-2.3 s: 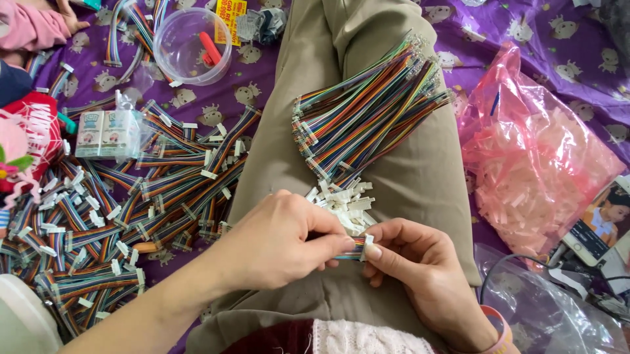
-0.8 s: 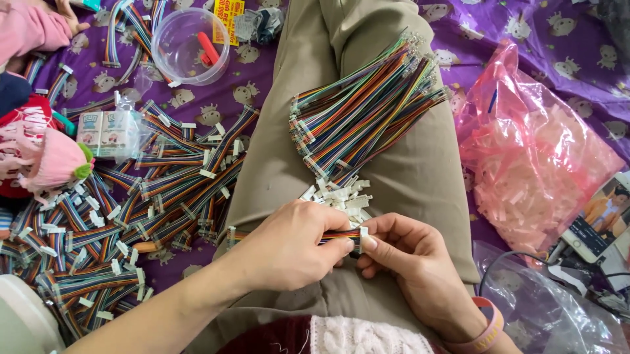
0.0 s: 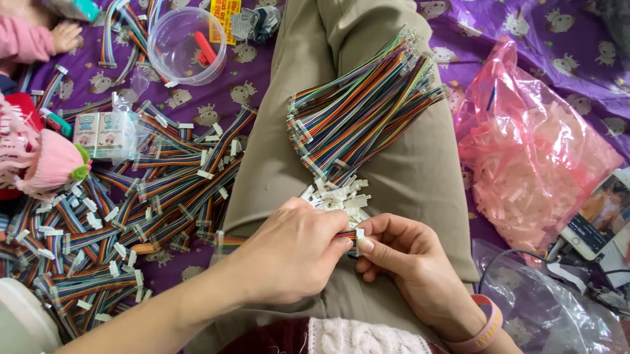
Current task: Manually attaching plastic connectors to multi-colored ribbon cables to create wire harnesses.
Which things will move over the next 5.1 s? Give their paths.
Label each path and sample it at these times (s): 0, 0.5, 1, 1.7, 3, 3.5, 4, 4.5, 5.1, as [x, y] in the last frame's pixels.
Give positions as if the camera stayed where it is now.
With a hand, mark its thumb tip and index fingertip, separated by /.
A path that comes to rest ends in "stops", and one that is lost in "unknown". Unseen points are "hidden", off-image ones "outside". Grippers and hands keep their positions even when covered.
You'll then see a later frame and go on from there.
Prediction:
rainbow ribbon cable: [340, 239] [244, 177] [196, 187] stops
white plastic connector: [359, 241] [263, 175] [211, 151] stops
rainbow ribbon cable: hidden hidden hidden hidden [358, 151] [396, 170] [373, 159] [341, 162] [338, 174]
handful of white plastic connectors: hidden hidden hidden hidden [404, 240] [423, 248] [416, 244] [406, 252] [396, 261]
left hand: [345, 241]/[327, 251] [250, 180]/[262, 174] [295, 172]/[293, 149] [321, 182]/[322, 174] [315, 172]/[318, 159] [347, 168]/[368, 168] [373, 223]/[390, 217] [364, 209]/[382, 208] [336, 118]/[361, 113]
right hand: [365, 244]/[358, 238] [416, 220]/[402, 206] [507, 144]/[492, 136] [352, 219]/[364, 215] [389, 206]/[358, 205] [384, 246]/[362, 253] [374, 236]/[396, 269] [372, 249]/[366, 261] [363, 263]/[341, 261]

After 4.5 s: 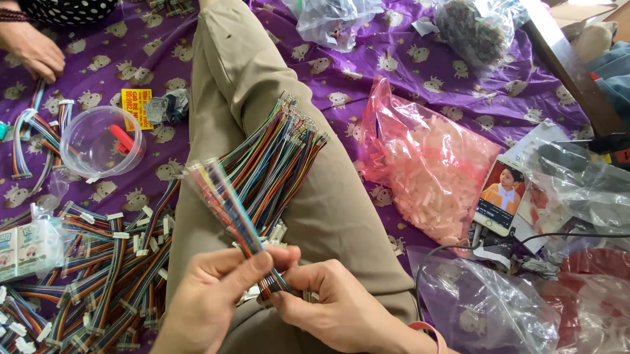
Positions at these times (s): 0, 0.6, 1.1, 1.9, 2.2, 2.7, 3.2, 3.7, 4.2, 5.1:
rainbow ribbon cable: [234, 224] [222, 243] [240, 319] [240, 322] [238, 324] [238, 324] [246, 323] [238, 324] [235, 327] [234, 335]
handful of white plastic connectors: [313, 296] [303, 310] [339, 266] [342, 267] [337, 268] [339, 268] [333, 275] [327, 283] [321, 291] hidden
left hand: [266, 264]/[286, 257] [200, 195]/[228, 183] [279, 285]/[295, 291] [280, 287]/[292, 293] [284, 292]/[285, 308] [279, 292]/[278, 306] [285, 288]/[293, 303] [281, 290]/[285, 302] [276, 296]/[287, 303] [282, 299]/[293, 313]
right hand: [278, 304]/[277, 317] [268, 324]/[251, 325] [302, 263]/[287, 265] [309, 265]/[296, 262] [302, 263]/[299, 282] [303, 260]/[292, 272] [302, 258]/[288, 260] [298, 255]/[292, 266] [300, 258]/[284, 272] [286, 265]/[279, 277]

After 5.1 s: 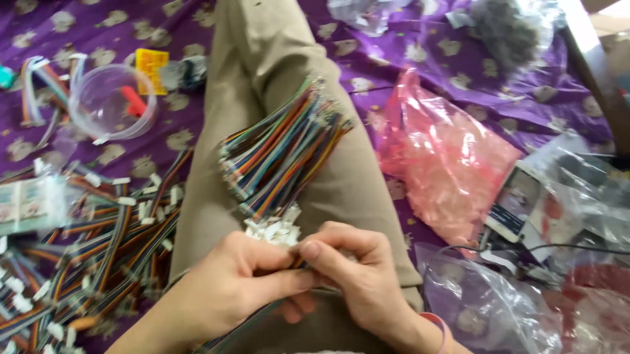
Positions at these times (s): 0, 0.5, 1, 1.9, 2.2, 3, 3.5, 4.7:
rainbow ribbon cable: [258, 313] [275, 299] [299, 239] [301, 256] [300, 268] [301, 287] [243, 308] [238, 310]
white plastic connector: hidden hidden hidden [326, 243] [319, 247] [307, 273] stops
left hand: [307, 282]/[316, 296] [308, 264]/[320, 282] [305, 257]/[317, 267] [295, 264]/[305, 276] [297, 278]/[303, 292] [294, 300]/[294, 315] [286, 297]/[286, 314] [284, 297]/[279, 311]
right hand: [311, 249]/[303, 260] [317, 241]/[304, 245] [318, 238]/[308, 251] [342, 246]/[316, 236] [319, 257]/[300, 232] [319, 283]/[302, 271] [322, 282]/[308, 270] [316, 284]/[305, 272]

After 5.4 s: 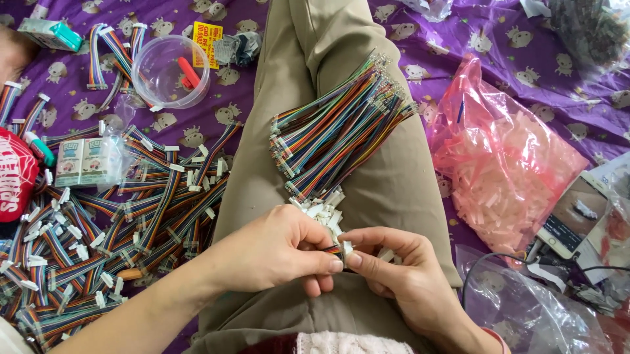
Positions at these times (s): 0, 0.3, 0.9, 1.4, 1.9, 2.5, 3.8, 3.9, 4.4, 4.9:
rainbow ribbon cable: [329, 251] [298, 268] [315, 267] [338, 250] [324, 265] [313, 264] [319, 257] [305, 247] [317, 247] [315, 249]
left hand: [334, 268]/[330, 283] [329, 247]/[328, 262] [325, 261]/[309, 279] [332, 259]/[320, 280] [333, 254]/[322, 278] [325, 244]/[317, 253] [329, 243]/[328, 248] [327, 256]/[316, 258] [331, 253]/[331, 261] [328, 258]/[322, 260]

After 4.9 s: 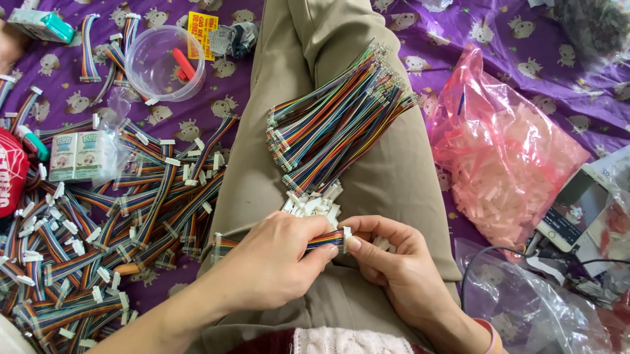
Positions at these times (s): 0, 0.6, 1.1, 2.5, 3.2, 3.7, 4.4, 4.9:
rainbow ribbon cable: [315, 242] [320, 239] [223, 201] [188, 218] stops
white plastic connector: [346, 239] [347, 241] [235, 198] hidden hidden hidden [218, 186] [218, 186]
rainbow ribbon cable: hidden hidden hidden [334, 163] [369, 165] [378, 186] [353, 174] [329, 173]
left hand: [328, 251]/[322, 253] [329, 241]/[322, 243] [225, 202]/[222, 188] [307, 193]/[300, 183] [317, 198]/[320, 169] [362, 265]/[377, 239] [363, 247]/[380, 241] [348, 228]/[368, 229]
right hand: [355, 245]/[344, 230] [355, 246]/[345, 231] [359, 229]/[342, 227] [363, 221]/[345, 223] [362, 233]/[332, 229] [358, 270]/[343, 267] [354, 268]/[346, 274] [346, 268]/[354, 283]

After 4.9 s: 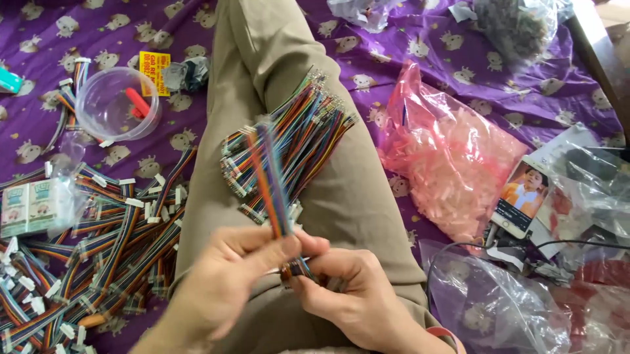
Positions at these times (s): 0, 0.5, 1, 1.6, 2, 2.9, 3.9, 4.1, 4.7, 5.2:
rainbow ribbon cable: [273, 197] [241, 220] [253, 313] [272, 301] [302, 252] [267, 302] [294, 251] [290, 255] [254, 297] [295, 278]
white plastic connector: hidden hidden hidden hidden hidden hidden hidden [329, 238] [308, 267] [302, 266]
handful of white plastic connectors: hidden hidden hidden hidden hidden hidden [346, 275] [341, 268] [333, 300] [334, 267]
left hand: [294, 249]/[315, 248] [234, 161]/[270, 171] [309, 273]/[317, 287] [305, 273]/[315, 289] [301, 270]/[315, 279] [301, 267]/[316, 282] [291, 263]/[302, 272] [287, 267]/[298, 277] [284, 277]/[292, 289] [289, 292]/[297, 304]
right hand: [299, 288]/[308, 302] [290, 302]/[272, 294] [329, 251]/[310, 249] [330, 248]/[313, 254] [325, 251]/[308, 251] [320, 253]/[300, 251] [336, 235]/[306, 244] [339, 247]/[308, 218] [309, 275]/[273, 265] [306, 282]/[303, 276]

